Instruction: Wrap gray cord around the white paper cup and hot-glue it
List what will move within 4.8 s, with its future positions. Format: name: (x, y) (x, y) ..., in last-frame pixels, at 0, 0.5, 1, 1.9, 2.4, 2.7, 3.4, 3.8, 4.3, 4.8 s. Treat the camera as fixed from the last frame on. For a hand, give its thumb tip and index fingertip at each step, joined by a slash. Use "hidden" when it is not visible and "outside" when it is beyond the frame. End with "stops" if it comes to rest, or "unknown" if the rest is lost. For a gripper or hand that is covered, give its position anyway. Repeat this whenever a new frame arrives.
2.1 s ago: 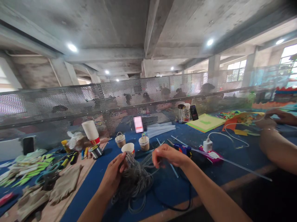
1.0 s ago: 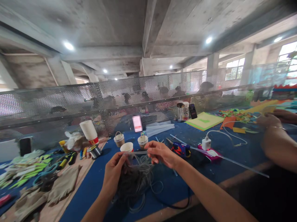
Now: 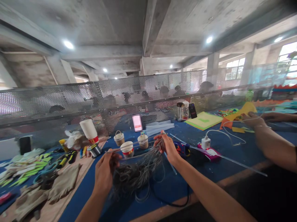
left hand: (113, 150)/(118, 151) (131, 157)/(131, 152) (132, 157)/(134, 158) (134, 157)/(134, 156) (128, 153)/(131, 154) (122, 141)/(128, 143) (125, 139)/(132, 141) (126, 143)/(130, 144) (111, 144)/(113, 147) (148, 151)/(147, 147)
right hand: (162, 132)/(155, 138) (156, 137)/(152, 142) (143, 157)/(139, 153) (157, 125)/(154, 128) (149, 135)/(144, 136) (147, 141)/(146, 142) (139, 153)/(138, 156) (147, 142)/(145, 145) (158, 131)/(155, 136) (150, 140)/(148, 147)

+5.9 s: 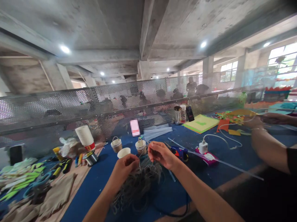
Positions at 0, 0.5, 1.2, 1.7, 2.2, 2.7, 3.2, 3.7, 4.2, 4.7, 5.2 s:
tangled gray cord bundle: (136, 181) (134, 182) (137, 183) (134, 182) (136, 185) (135, 184) (135, 186) (135, 186) (133, 186) (133, 187) (135, 188)
left hand: (140, 161)/(138, 163) (118, 154)/(117, 156) (147, 157)/(148, 154) (119, 154)/(119, 156) (146, 159)/(147, 150) (137, 155)/(138, 150) (144, 163)/(143, 157) (144, 161)/(144, 161) (112, 146)/(111, 147) (114, 144)/(112, 142) (143, 165)/(144, 164)
right hand: (151, 144)/(149, 152) (157, 139)/(154, 147) (150, 148)/(149, 159) (155, 143)/(155, 154) (149, 151)/(149, 162) (148, 153)/(148, 164) (147, 154)/(147, 165) (146, 155)/(146, 165) (143, 158)/(146, 167) (141, 164)/(141, 174) (142, 163)/(141, 174)

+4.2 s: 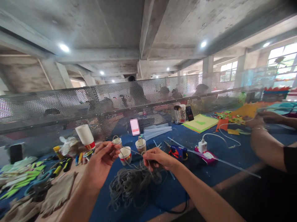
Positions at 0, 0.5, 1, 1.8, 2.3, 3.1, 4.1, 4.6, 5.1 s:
tangled gray cord bundle: (133, 183) (133, 184) (135, 185) (132, 183) (131, 182) (133, 185) (138, 181) (139, 180) (137, 182)
left hand: (113, 145)/(112, 145) (114, 142)/(113, 140) (143, 163)/(144, 162) (126, 151)/(126, 151) (111, 148)/(110, 148) (131, 157)/(128, 157) (140, 160)/(139, 156) (137, 157)/(138, 163) (134, 154)/(136, 153)
right hand: (144, 156)/(146, 165) (141, 162)/(141, 172) (142, 161)/(141, 172) (140, 170)/(141, 161) (150, 178)/(146, 173) (135, 174)/(134, 165) (143, 153)/(141, 155) (153, 139)/(149, 143) (143, 152)/(143, 153)

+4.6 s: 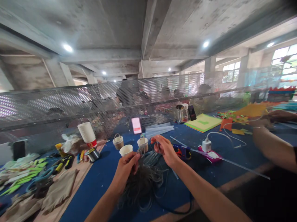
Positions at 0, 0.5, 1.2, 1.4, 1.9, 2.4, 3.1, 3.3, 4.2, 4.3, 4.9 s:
left hand: (140, 154)/(140, 161) (137, 151)/(138, 151) (137, 153)/(136, 162) (139, 154)/(137, 161) (128, 151)/(128, 147) (133, 154)/(132, 153) (117, 146)/(117, 148) (136, 155)/(135, 157) (131, 153)/(130, 153) (139, 160)/(138, 159) (113, 146)/(112, 147)
right hand: (156, 136)/(152, 141) (146, 149)/(145, 151) (141, 159)/(139, 153) (140, 161)/(142, 160) (144, 153)/(146, 159) (146, 151)/(147, 153) (146, 152)/(146, 158) (146, 151)/(144, 156) (148, 153)/(147, 157) (148, 150)/(147, 154) (150, 160)/(150, 164)

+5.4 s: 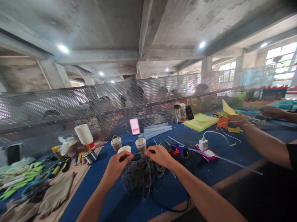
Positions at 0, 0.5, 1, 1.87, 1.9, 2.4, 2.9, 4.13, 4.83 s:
white paper cup with red band: (125, 154) (125, 154) (125, 154) (125, 154) (125, 154) (125, 154) (125, 154) hidden (137, 154)
left hand: (134, 157)/(133, 160) (124, 149)/(124, 153) (133, 161)/(133, 165) (137, 160)/(135, 166) (137, 161)/(135, 167) (121, 152)/(123, 154) (137, 156)/(137, 157) unknown
right hand: (146, 153)/(146, 156) (148, 153)/(148, 159) (146, 153)/(148, 158) (148, 147)/(149, 155) (148, 146)/(149, 155) (153, 152)/(147, 146) (143, 154)/(139, 152) (147, 146)/(145, 145) (151, 141)/(146, 142)

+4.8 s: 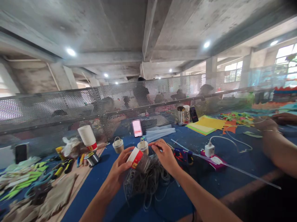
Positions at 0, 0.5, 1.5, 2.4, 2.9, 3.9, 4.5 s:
white paper cup with red band: (138, 160) (140, 160) (136, 155) (134, 155) (135, 156) stops
left hand: (133, 162)/(134, 148) (135, 160)/(139, 156) (131, 155)/(134, 152) (133, 158)/(134, 156) (136, 161)/(136, 157) stops
right hand: (153, 146)/(149, 146) (150, 151)/(145, 149) (148, 150)/(147, 151) (147, 154)/(145, 154) (147, 155)/(145, 154) (147, 156)/(144, 157) (146, 156)/(144, 157)

